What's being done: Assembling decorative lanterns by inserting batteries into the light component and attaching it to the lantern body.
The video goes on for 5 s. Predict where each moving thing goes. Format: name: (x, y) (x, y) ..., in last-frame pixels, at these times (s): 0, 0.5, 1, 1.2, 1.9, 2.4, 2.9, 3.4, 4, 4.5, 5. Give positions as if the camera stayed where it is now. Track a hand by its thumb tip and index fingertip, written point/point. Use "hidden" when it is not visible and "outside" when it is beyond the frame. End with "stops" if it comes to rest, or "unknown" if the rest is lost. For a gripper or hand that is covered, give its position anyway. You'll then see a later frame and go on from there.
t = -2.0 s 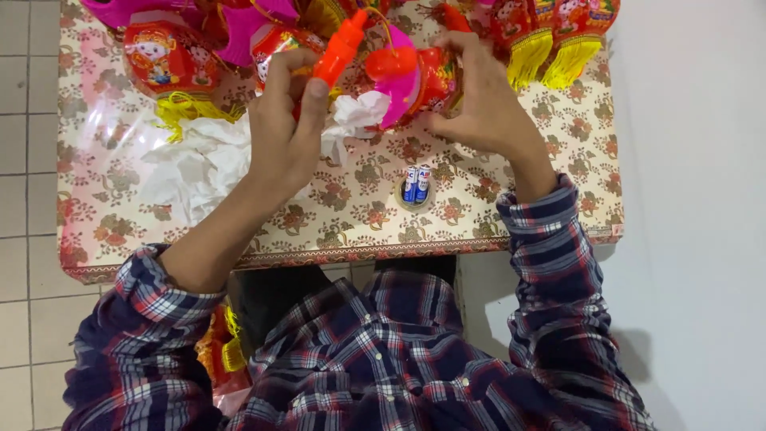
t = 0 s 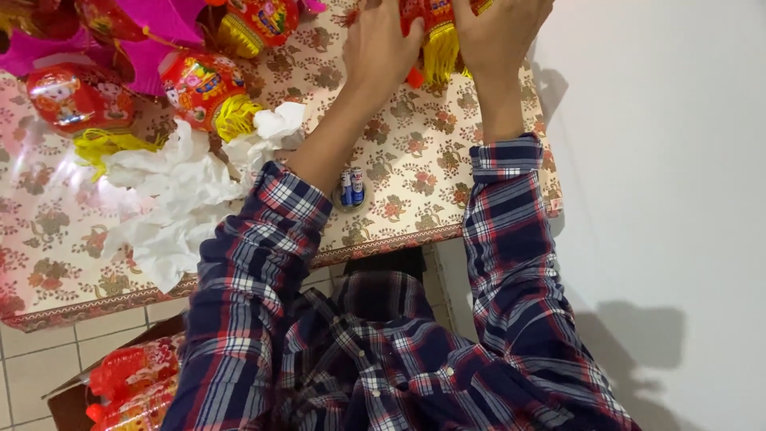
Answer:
red lantern with pink roof, yellow tassel and handle: (438, 17) (432, 5) (419, 10) stops
red lantern with pink roof and yellow tassel: (201, 86) (201, 86) (201, 86) (201, 86) (262, 64) (324, 36) (417, 24) (299, 48) (266, 84) (260, 94) (260, 94)
orange-red tubular lantern handle: hidden hidden hidden hidden hidden hidden (240, 108) (132, 69) (171, 59) (253, 85) (258, 114)
small orange-red handle cap: hidden hidden hidden hidden hidden hidden (266, 105) hidden hidden (282, 79) (282, 107)
small crumpled white tissue: (270, 132) (270, 132) (270, 132) (270, 132) (319, 88) (368, 71) (441, 66) (343, 73) (282, 169) (296, 209) (296, 209)
left hand: (416, 17)/outside (411, 14)/outside (238, 107)/(176, 63) (240, 123)/(178, 61) (179, 82)/(181, 69) (208, 108)/(210, 45) (221, 95)/(228, 48) (162, 59)/(118, 28) (166, 63)/(170, 41) (258, 95)/(234, 71) (265, 112)/(246, 99)

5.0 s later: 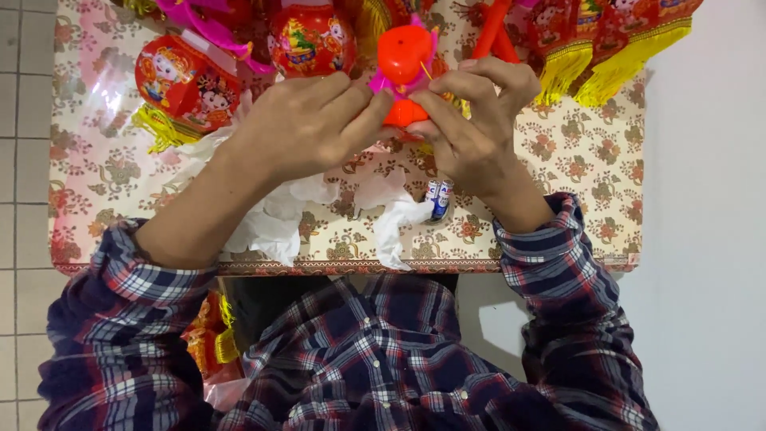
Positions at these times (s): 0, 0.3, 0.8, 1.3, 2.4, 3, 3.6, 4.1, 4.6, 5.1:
red lantern with pink roof and yellow tassel: (413, 105) (413, 105) (413, 105) (450, 74) (468, 54) stops
orange-red tubular lantern handle: (389, 114) (390, 117) (381, 110) (372, 93) (378, 111) (382, 114) (375, 117) (375, 106) (361, 98) (362, 118)
small orange-red handle cap: (421, 114) (422, 117) (430, 110) (420, 82) (414, 114) (414, 116) (410, 118) (410, 106) (364, 154) (364, 154)
left hand: (393, 111)/(381, 94) (402, 133)/(377, 99) (366, 68)/(366, 88) (378, 96)/(367, 76) (394, 127)/(370, 92) (392, 133)/(379, 93) (393, 146)/(381, 99) (389, 117)/(375, 92) (378, 116)/(362, 81) (383, 124)/(369, 99)
right hand: (411, 126)/(415, 89) (408, 127)/(421, 99) (431, 130)/(427, 86) (435, 98)/(452, 30) (397, 124)/(404, 91) (401, 113)/(402, 98) (396, 115)/(400, 105) (407, 110)/(412, 96) (396, 163)/(393, 118) (435, 196)/(426, 176)

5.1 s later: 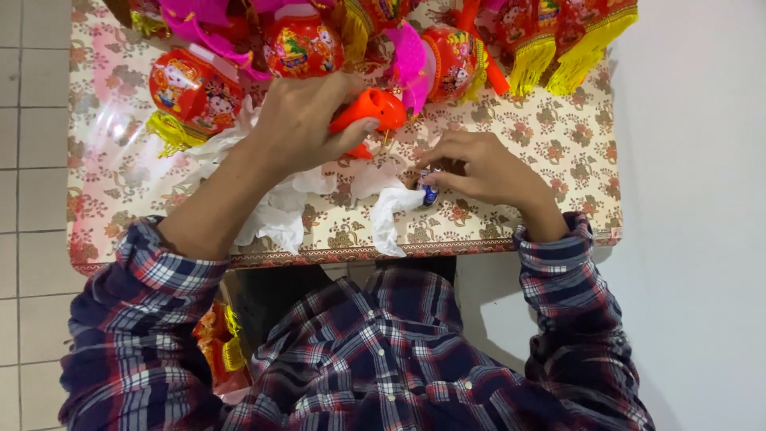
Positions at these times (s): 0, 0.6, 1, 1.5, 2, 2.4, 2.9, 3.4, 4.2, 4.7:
orange-red tubular lantern handle: (356, 111) (360, 114) (355, 118) (356, 116) (305, 57) (330, 65) (361, 77) (358, 94) (348, 81) (355, 96)
small orange-red handle cap: (360, 151) (360, 151) (360, 151) (360, 151) (360, 151) (356, 148) (410, 67) (381, 96) (391, 90) (391, 100)
blue and white AA battery: (423, 183) (420, 110) (406, 107) (403, 102) hidden hidden hidden hidden hidden hidden
blue and white AA battery: (431, 190) (424, 126) (407, 119) (364, 83) (314, 41) (348, 60) (383, 78) hidden hidden hidden
left hand: (374, 116)/(360, 94) (381, 125)/(370, 95) (386, 135)/(369, 100) (383, 134)/(371, 100) (324, 65)/(301, 19) (340, 69)/(348, 45) (357, 84)/(363, 49) (361, 100)/(361, 82) (365, 90)/(341, 63) (371, 112)/(351, 82)
right hand: (426, 182)/(417, 165) (444, 103)/(443, 90) (421, 109)/(424, 91) (398, 108)/(434, 88) (382, 101)/(380, 108) (340, 155)/(367, 134) (406, 74)/(426, 31) (383, 99)/(375, 89) (387, 91)/(387, 72) (388, 98)/(382, 82)

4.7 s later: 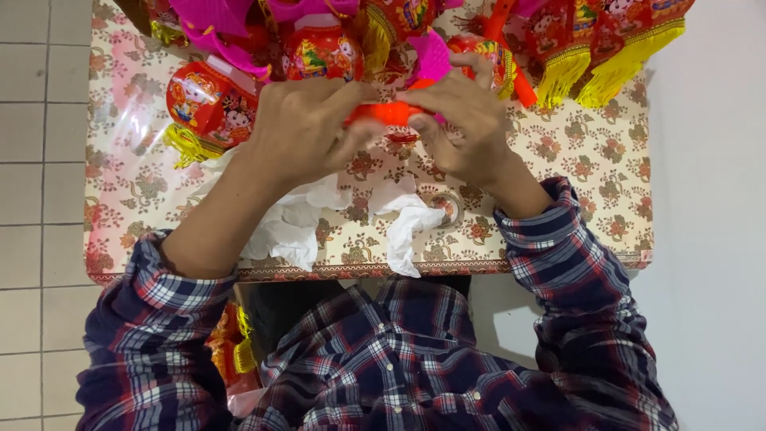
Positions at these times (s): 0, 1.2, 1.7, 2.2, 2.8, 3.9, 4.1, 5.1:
red lantern with pink roof and yellow tassel: (469, 62) (469, 62) (469, 62) (469, 62) (469, 62) (469, 62) (469, 62) (465, 77)
orange-red tubular lantern handle: (372, 114) (377, 97) (375, 92) (377, 95) (376, 97) (386, 100) (391, 98) (340, 45)
small orange-red handle cap: (409, 114) (423, 101) (420, 97) (421, 98) (420, 99) (428, 102) (431, 101) (367, 11)
left hand: (388, 132)/(368, 99) (387, 108)/(367, 86) (385, 99)/(368, 78) (386, 101)/(366, 78) (385, 106)/(369, 82) (392, 110)/(382, 82) (397, 109)/(383, 80) (334, 78)/(341, 33)
right hand: (407, 116)/(402, 99) (427, 104)/(416, 83) (422, 104)/(417, 81) (428, 99)/(421, 79) (425, 99)/(421, 85) (424, 110)/(425, 85) (431, 101)/(426, 81) (490, 87)/outside

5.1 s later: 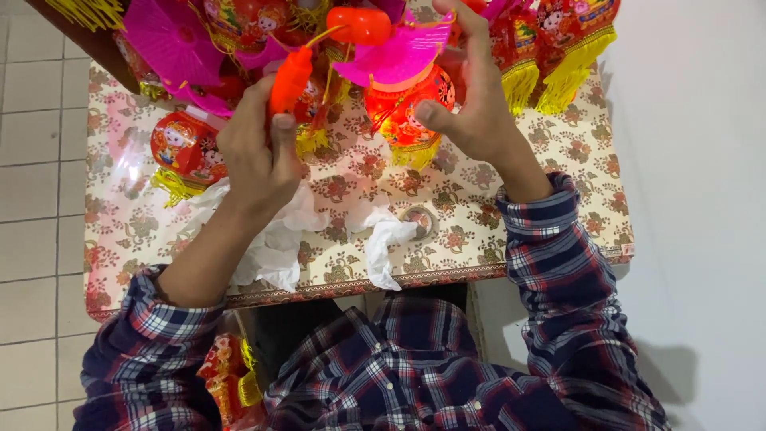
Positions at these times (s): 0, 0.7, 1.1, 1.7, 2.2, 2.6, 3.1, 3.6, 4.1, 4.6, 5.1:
red lantern with pink roof and yellow tassel: (408, 101) (414, 93) (422, 88) (447, 95) (456, 98) stops
orange-red tubular lantern handle: (287, 86) (292, 97) (296, 101) (331, 135) (340, 139) (346, 138) (335, 142) (336, 132) (333, 137) (331, 139) (336, 133)
small orange-red handle cap: (302, 56) (307, 71) (310, 76) (360, 127) (369, 134) (366, 137) (363, 136) stops
left hand: (282, 114)/(291, 76) (293, 107)/(298, 91) (306, 108)/(304, 87) (349, 141)/(338, 114) (351, 147)/(339, 130) (340, 134)/(337, 125) (350, 163)/(326, 131) (345, 137)/(327, 121) (346, 146)/(329, 125) (353, 159)/(333, 126) (345, 144)/(339, 118)
right hand: (417, 107)/(439, 6) (420, 98)/(442, 4) (402, 107)/(432, 14) (418, 102)/(414, 61) (360, 147)/(362, 123) (361, 136)/(366, 124) (360, 141)/(370, 128) (362, 128)/(365, 115) (363, 134)/(362, 118) stops

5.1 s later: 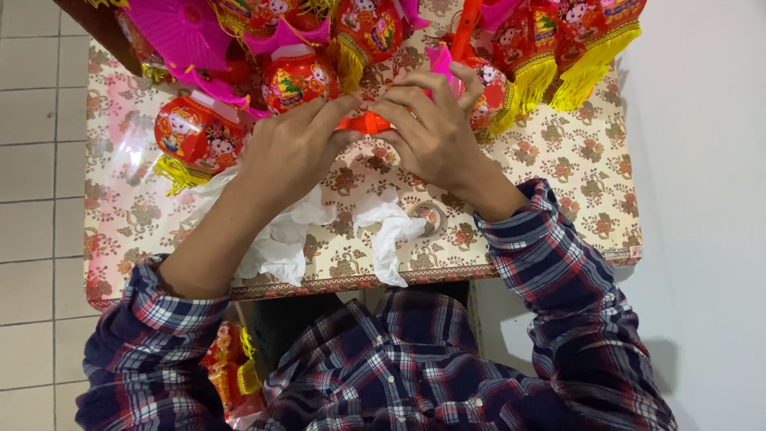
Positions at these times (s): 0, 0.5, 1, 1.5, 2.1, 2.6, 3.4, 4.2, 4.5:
orange-red tubular lantern handle: (349, 123) (348, 126) (346, 131) (346, 123) (349, 138) (363, 137) (369, 149) (357, 132) (362, 136)
small orange-red handle cap: (377, 122) (377, 123) (374, 126) (383, 114) (354, 104) stops
blue and white AA battery: hidden hidden hidden hidden hidden hidden hidden (470, 139) (470, 193)
blue and white AA battery: hidden hidden hidden (361, 118) (374, 135) (437, 201) (449, 204) stops
left hand: (359, 136)/(353, 108) (364, 140)/(350, 107) (367, 154)/(351, 111) (344, 122)/(342, 121) (364, 145)/(362, 132) (365, 142)/(368, 127) (383, 156)/(378, 141) (372, 136)/(362, 113) (366, 140)/(367, 119)
right hand: (371, 125)/(373, 105) (371, 126)/(374, 106) (370, 123)/(371, 110) (377, 114)/(383, 99) (371, 143)/(374, 125) (445, 193)/(441, 182) (438, 175)/(429, 151) (482, 137)/(466, 131) (481, 183)/(472, 184)

